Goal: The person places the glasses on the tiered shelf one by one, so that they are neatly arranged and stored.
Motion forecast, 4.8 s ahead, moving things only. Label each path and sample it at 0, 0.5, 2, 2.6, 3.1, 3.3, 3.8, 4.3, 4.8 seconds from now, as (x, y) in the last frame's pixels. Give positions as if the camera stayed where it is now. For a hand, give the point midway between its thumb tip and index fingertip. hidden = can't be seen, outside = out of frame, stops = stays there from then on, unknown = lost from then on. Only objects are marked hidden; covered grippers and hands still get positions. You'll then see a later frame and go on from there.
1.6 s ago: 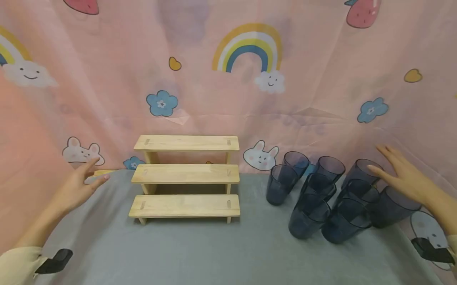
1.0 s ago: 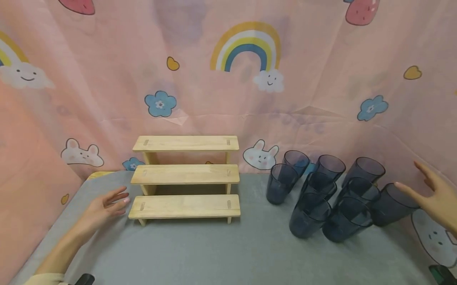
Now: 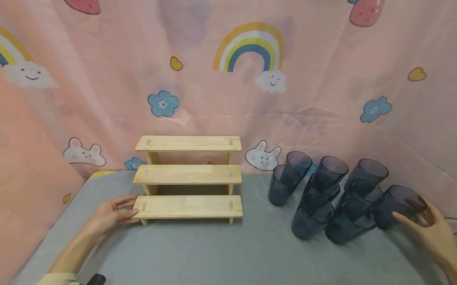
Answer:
translucent purple glass: (397, 207) (398, 206) hidden (341, 138) (303, 131) (290, 129) (258, 126) (224, 121) (191, 121)

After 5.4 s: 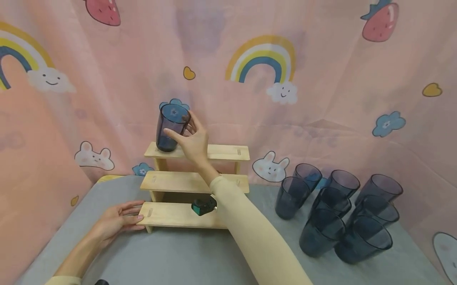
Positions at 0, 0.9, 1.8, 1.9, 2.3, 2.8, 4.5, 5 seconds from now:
translucent purple glass: (172, 127) (158, 129) stops
translucent purple glass: (379, 191) (379, 191) (379, 191) (379, 191) (379, 191) (379, 191) (379, 191) (383, 182)
right hand: (186, 119) (170, 118) (206, 121) (211, 124) (246, 132) (301, 135) (397, 185) unknown

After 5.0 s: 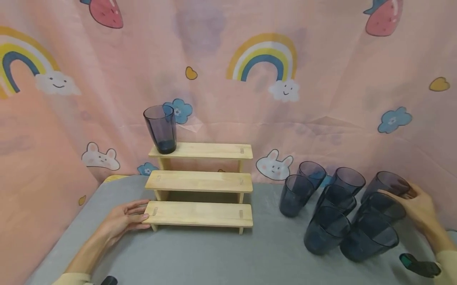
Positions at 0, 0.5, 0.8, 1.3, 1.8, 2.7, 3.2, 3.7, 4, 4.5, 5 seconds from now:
translucent purple glass: (389, 177) (392, 165) (394, 159) (364, 141) (321, 131) (249, 133) (222, 132) (203, 130) stops

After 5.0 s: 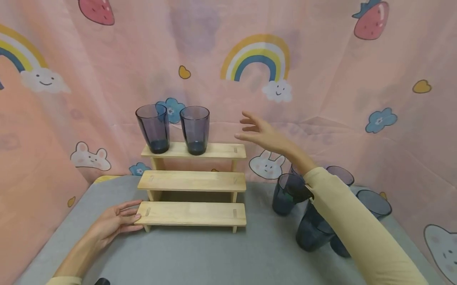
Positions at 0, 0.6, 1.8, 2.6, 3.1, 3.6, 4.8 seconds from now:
translucent blue-gray glass: (372, 206) (372, 206) (372, 206) (366, 209) (366, 207) (378, 189) (318, 137)
right hand: (246, 124) (293, 138) (378, 186) (372, 203) (371, 200) (382, 181) (323, 133)

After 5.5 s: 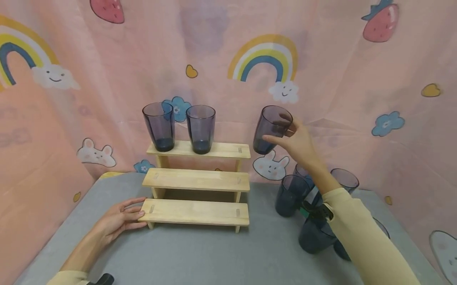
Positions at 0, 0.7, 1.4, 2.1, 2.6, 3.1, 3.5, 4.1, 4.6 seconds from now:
translucent blue-gray glass: (272, 130) (243, 132) stops
right hand: (277, 125) (253, 125) (249, 125) (274, 127) (307, 135) (338, 154) (357, 172) (371, 200) (371, 218)

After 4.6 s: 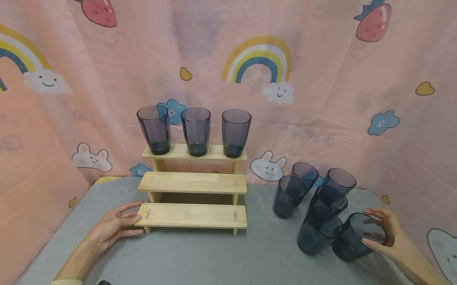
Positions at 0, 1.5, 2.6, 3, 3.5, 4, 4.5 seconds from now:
translucent blue-gray glass: (358, 237) (381, 212) (308, 170) (281, 167) (247, 171) (211, 172) (181, 165)
right hand: (368, 217) (387, 202) (325, 161) (293, 157) (256, 162) (218, 164) (187, 159)

